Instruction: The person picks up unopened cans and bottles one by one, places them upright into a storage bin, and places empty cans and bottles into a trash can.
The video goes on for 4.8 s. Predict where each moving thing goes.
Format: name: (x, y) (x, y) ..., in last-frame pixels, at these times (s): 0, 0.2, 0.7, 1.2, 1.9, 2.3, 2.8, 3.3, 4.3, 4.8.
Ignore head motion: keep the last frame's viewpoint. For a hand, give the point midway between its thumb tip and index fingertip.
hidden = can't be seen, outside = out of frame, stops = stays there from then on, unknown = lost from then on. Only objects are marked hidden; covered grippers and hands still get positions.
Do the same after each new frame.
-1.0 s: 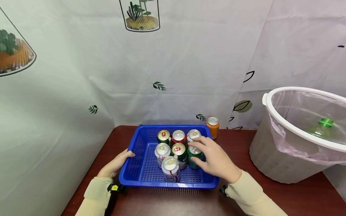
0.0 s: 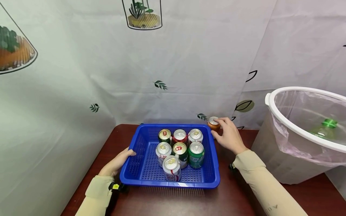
orange soda can: (214, 125) (214, 125) (213, 126) (217, 130) (223, 140) (226, 147) (224, 150) (196, 165) (187, 169) (187, 168)
right hand: (212, 126) (212, 124) (211, 125) (216, 129) (221, 141) (224, 146) (221, 147) (191, 164) (184, 174) (185, 174)

